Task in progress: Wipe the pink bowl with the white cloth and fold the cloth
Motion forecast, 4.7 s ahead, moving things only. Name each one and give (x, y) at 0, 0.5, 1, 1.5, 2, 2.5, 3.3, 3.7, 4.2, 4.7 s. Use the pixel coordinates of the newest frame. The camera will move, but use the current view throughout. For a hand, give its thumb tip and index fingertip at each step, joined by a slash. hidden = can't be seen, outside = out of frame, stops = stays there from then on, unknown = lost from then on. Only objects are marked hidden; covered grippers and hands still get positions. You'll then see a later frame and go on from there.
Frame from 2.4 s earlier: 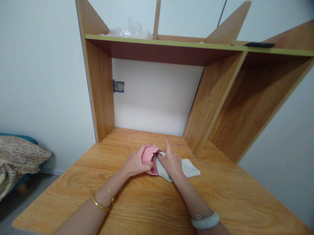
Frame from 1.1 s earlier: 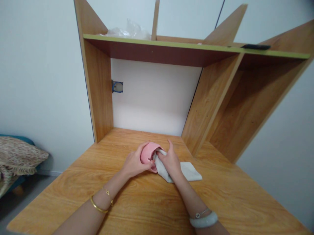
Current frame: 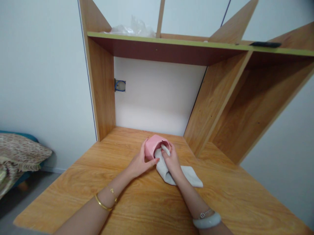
pink bowl: (156, 148) (154, 154) (152, 158) (156, 150) (154, 154) (153, 158) (153, 152) (152, 157) (151, 160) (156, 149)
white cloth: (181, 174) (185, 174) (184, 174) (184, 175) (185, 177) (186, 176) (184, 177) stops
left hand: (158, 160)/(148, 139) (156, 164)/(152, 142) (154, 161)/(151, 142) (158, 162)/(148, 140) (154, 163)/(151, 143) (155, 161)/(153, 144) (153, 161)/(149, 141) (152, 162)/(153, 144) (154, 160)/(153, 144) (156, 160)/(147, 139)

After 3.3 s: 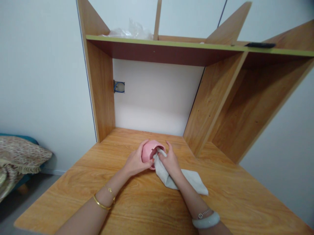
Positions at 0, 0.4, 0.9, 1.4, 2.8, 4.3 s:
pink bowl: (152, 153) (151, 157) (150, 160) (155, 150) (153, 154) (153, 154)

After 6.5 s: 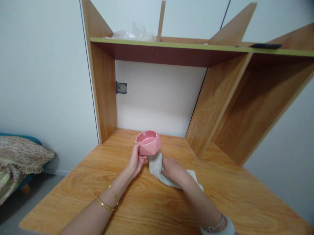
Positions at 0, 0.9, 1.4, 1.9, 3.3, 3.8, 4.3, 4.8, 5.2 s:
pink bowl: (149, 143) (161, 150) (191, 156) (191, 156) (195, 155) stops
white cloth: (166, 176) (153, 174) (153, 174) (153, 174) (157, 165) (159, 164) (158, 161) (159, 152) (161, 161)
left hand: (141, 142)/(145, 146) (159, 153)/(150, 145) (153, 147)/(158, 151) (138, 139)/(143, 140) (130, 145)/(129, 144) (137, 156)/(141, 155) (135, 165)/(140, 155) (133, 145)/(134, 141) (139, 152)/(142, 148)
right hand: (164, 171)/(159, 165) (163, 153)/(162, 150) (199, 156)/(195, 160) (202, 154)/(204, 156) (178, 161)/(178, 159) (173, 165)/(172, 163) (179, 165)/(178, 164) (184, 151)/(183, 153) (177, 156)/(178, 157)

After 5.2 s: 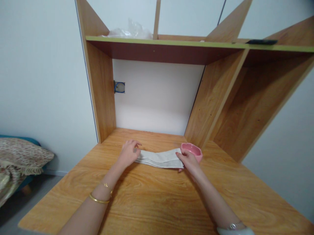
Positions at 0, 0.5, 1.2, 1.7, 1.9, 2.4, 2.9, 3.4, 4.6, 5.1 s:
white cloth: (160, 159) (159, 157) (149, 159) (146, 160) (145, 158) (151, 159) (186, 175) (204, 173) stops
left hand: (138, 150)/(141, 146) (150, 169)/(157, 164) (137, 149)/(140, 154) (134, 148)/(136, 154) (132, 146)/(135, 151) (141, 156)/(142, 161) (139, 153)/(140, 158) (142, 156)/(142, 161) (142, 159)/(142, 164) (142, 159)/(141, 164)
right hand: (176, 154)/(176, 154) (179, 150)/(180, 151) (149, 146)/(150, 146) (140, 147)/(143, 145) (147, 144)/(147, 145) (158, 160)/(161, 151) (205, 178)/(200, 167) (203, 160)/(200, 157) (158, 165)/(158, 156) (158, 165)/(157, 156)

